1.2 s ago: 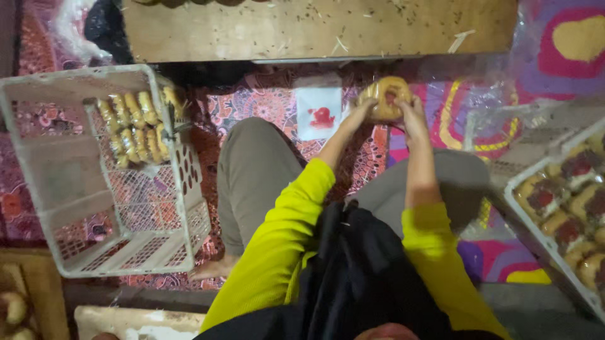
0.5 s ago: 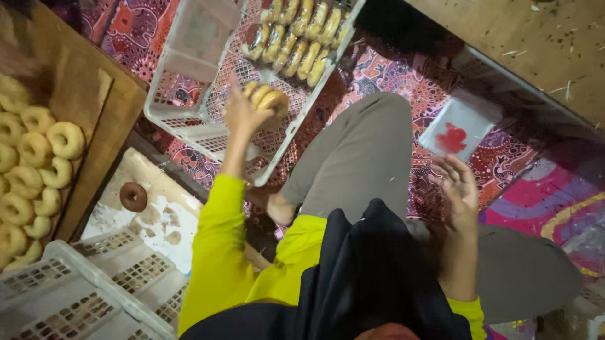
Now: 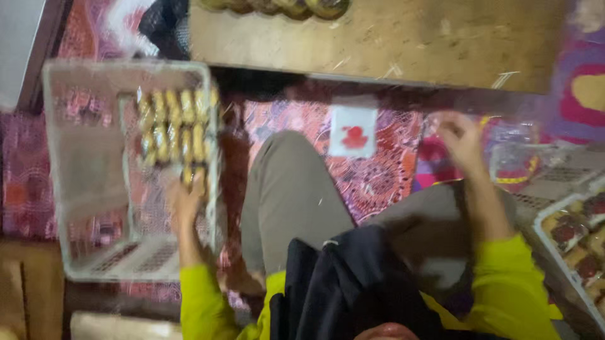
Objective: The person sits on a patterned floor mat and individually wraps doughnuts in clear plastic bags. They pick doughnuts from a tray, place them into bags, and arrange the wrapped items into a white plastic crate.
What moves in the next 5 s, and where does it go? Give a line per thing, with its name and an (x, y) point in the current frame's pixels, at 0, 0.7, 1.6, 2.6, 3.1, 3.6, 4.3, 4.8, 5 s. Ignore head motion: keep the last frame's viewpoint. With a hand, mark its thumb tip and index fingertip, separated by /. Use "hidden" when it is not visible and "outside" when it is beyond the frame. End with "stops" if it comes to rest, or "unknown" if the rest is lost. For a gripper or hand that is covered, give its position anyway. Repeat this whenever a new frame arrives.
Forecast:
stack of wrapped doughnuts: (194, 177) (191, 191) stops
doughnut with white icing and chocolate sprinkles: (328, 6) (328, 6) (328, 6) (328, 6) (355, 33) (389, 11) (352, 134) (386, 204) (396, 241)
clear plastic bag with red logo: (353, 131) (400, 127) (347, 158) (298, 134) (251, 141) (296, 108) (356, 132) (388, 205) (403, 241)
left hand: (196, 173)/(178, 164) (305, 96)/(329, 93) (326, 155)/(339, 144) (256, 126)/(284, 110) (231, 125)/(254, 121) (267, 109)/(283, 99) (349, 133)/(354, 128) (369, 179)/(382, 172) (383, 220)/(391, 211)
right hand: (437, 126)/(439, 118) (444, 116)/(433, 111) (352, 169)/(355, 142) (321, 171)/(309, 148) (353, 49)/outside (370, 42)/outside (366, 172)/(436, 124) (406, 186)/(403, 171) (418, 204)/(421, 191)

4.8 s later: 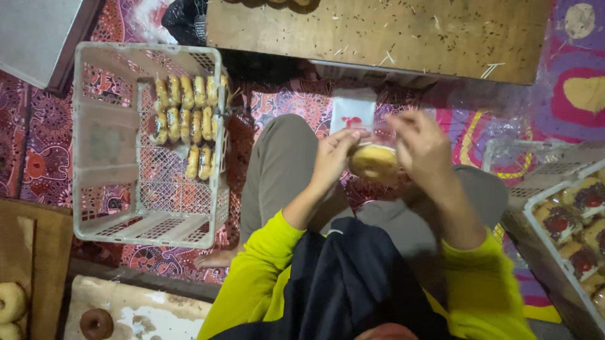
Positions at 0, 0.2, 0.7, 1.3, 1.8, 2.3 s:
doughnut with white icing and chocolate sprinkles: (374, 161) (383, 196) (351, 199) (304, 165) (411, 133) (407, 128)
clear plastic bag with red logo: (374, 159) (388, 193) (350, 201) (304, 167) (411, 133) (407, 128)
clear plastic bag with red logo: (353, 113) (353, 113) (353, 113) (353, 113) (353, 113) (353, 132)
left hand: (359, 138)/(371, 134) (370, 174)/(378, 169) (331, 164)/(350, 157) (292, 178)/(288, 173) (345, 150)/(338, 112) (346, 146)/(338, 108)
right hand: (391, 141)/(388, 127) (403, 162)/(405, 148) (357, 181)/(350, 169) (327, 172)/(329, 169) (384, 128)/(389, 117) (346, 134)/(344, 119)

